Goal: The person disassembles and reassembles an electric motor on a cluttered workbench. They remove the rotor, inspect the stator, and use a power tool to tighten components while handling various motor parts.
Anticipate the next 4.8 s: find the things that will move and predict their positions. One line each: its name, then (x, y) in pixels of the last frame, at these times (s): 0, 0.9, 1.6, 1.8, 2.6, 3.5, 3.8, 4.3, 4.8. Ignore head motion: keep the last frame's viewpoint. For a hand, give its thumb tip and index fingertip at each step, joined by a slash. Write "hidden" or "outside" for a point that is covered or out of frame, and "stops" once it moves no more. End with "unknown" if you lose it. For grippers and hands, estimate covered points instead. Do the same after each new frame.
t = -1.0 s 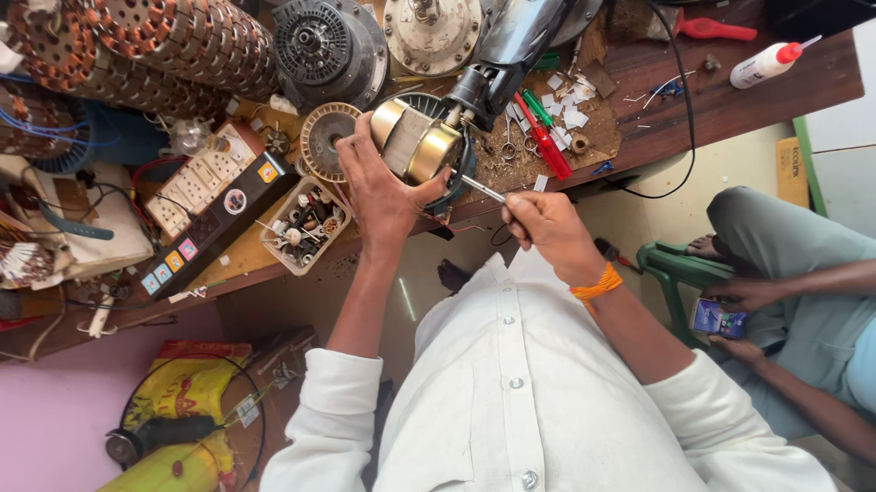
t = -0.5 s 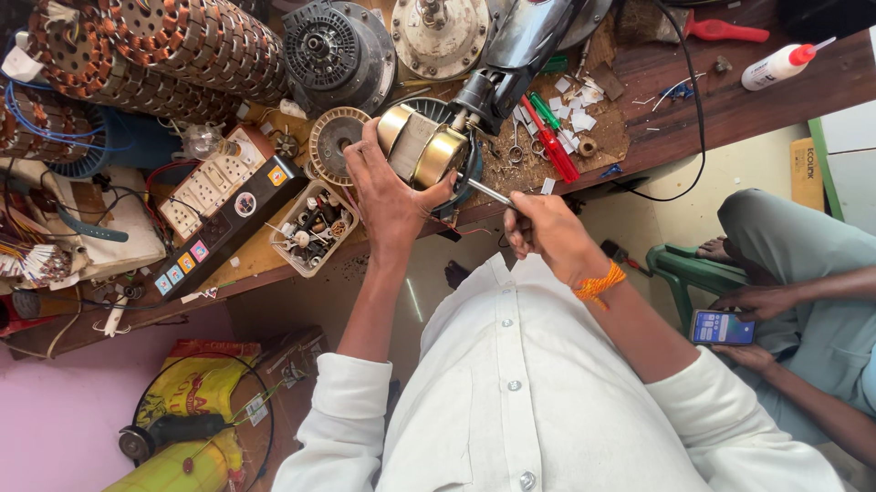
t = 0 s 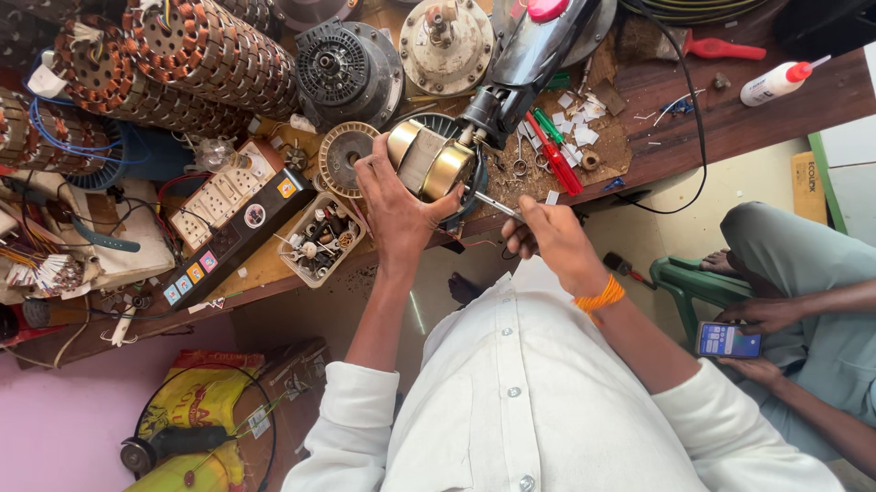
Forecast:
brass electric fan motor with shaft: (428, 161) (425, 158) (422, 157) (423, 158) (426, 162) (429, 160) (431, 164) (424, 200) (433, 212)
black fan body with pink dial and buttons: (531, 44) (531, 44) (531, 44) (531, 44) (531, 44) (531, 44) (531, 44) (565, 17) (603, 17)
left hand: (464, 191)/(384, 134) (462, 190)/(380, 134) (456, 190)/(376, 134) (460, 190)/(378, 133) (461, 193)/(379, 136) (461, 197)/(383, 136) (465, 200)/(385, 138) (464, 242)/(374, 180) (473, 246)/(395, 210)
right hand: (523, 201)/(511, 230) (520, 201)/(509, 232) (518, 211)/(519, 242) (518, 212)/(519, 243) (512, 224)/(518, 213) (554, 173)/(538, 188) (585, 67)/(540, 94) (558, 75)/(518, 80) (570, 91)/(540, 85)

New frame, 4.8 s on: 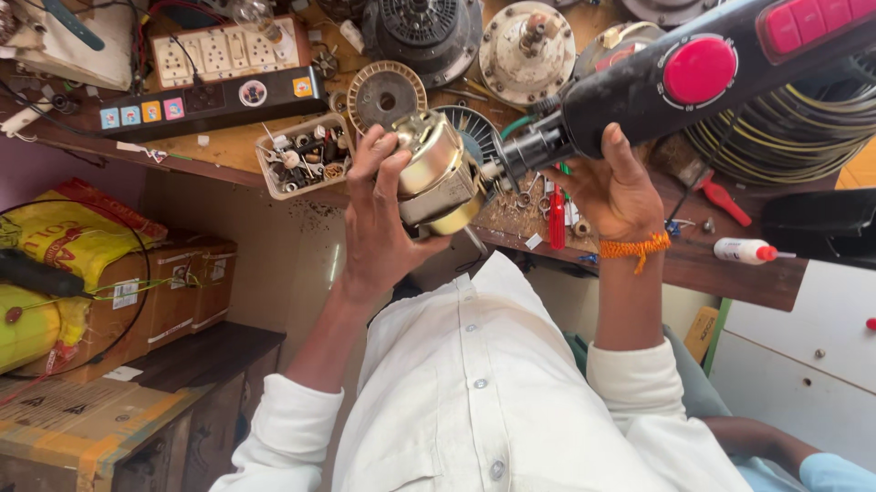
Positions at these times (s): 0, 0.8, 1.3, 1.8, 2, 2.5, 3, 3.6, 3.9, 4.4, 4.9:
brass electric fan motor with shaft: (438, 172) (425, 142) (421, 133) (412, 126) (408, 125) (425, 133) (467, 190) (440, 159) (445, 171) (469, 166) (469, 172)
black fan body with pink dial and buttons: (698, 77) (665, 95) (648, 128) (643, 142) (652, 137) (685, 138) (691, 43) (699, 70) (701, 103) (726, 95) (706, 106)
left hand: (456, 222)/(406, 150) (426, 170)/(432, 173) (434, 162)/(424, 160) (427, 167)/(407, 145) (431, 172)/(398, 144) (457, 186)/(388, 114) (446, 192)/(458, 132) (440, 162)/(417, 108) (441, 165)/(444, 130) (469, 138)/(468, 134) (466, 144)/(462, 143)
right hand: (615, 130)/(591, 110) (581, 117)/(562, 109) (578, 135)/(566, 134) (574, 142)/(562, 144) (572, 141)/(565, 137) (635, 167)/(652, 147) (744, 90)/(665, 36) (621, 88)/(618, 76) (640, 159)/(601, 94) (657, 121)/(647, 76) (648, 105)/(630, 84)

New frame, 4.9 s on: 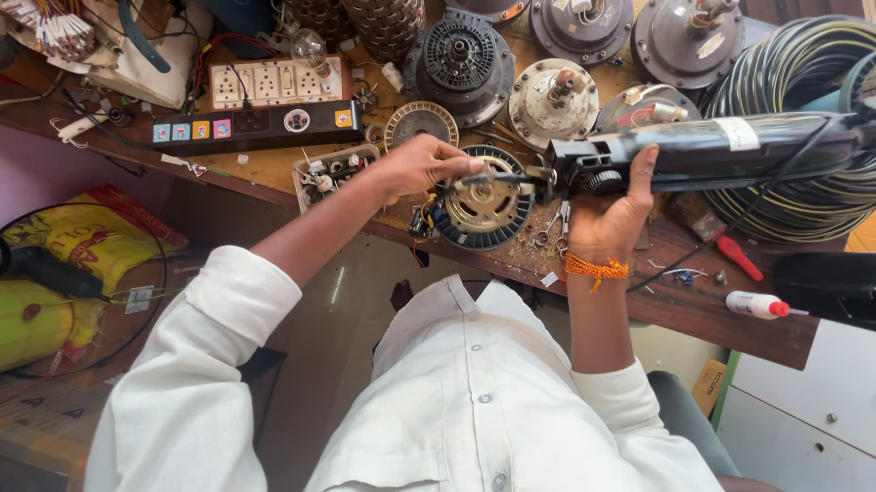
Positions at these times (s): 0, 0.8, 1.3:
brass electric fan motor with shaft: (480, 195) (473, 191) (464, 184)
black fan body with pink dial and buttons: (705, 150) (687, 157) (671, 159)
left hand: (481, 167)/(477, 169) (449, 187)/(452, 159) (453, 141)/(459, 127)
right hand: (654, 151)/(640, 132) (645, 152)/(630, 135) (629, 156)/(610, 137)

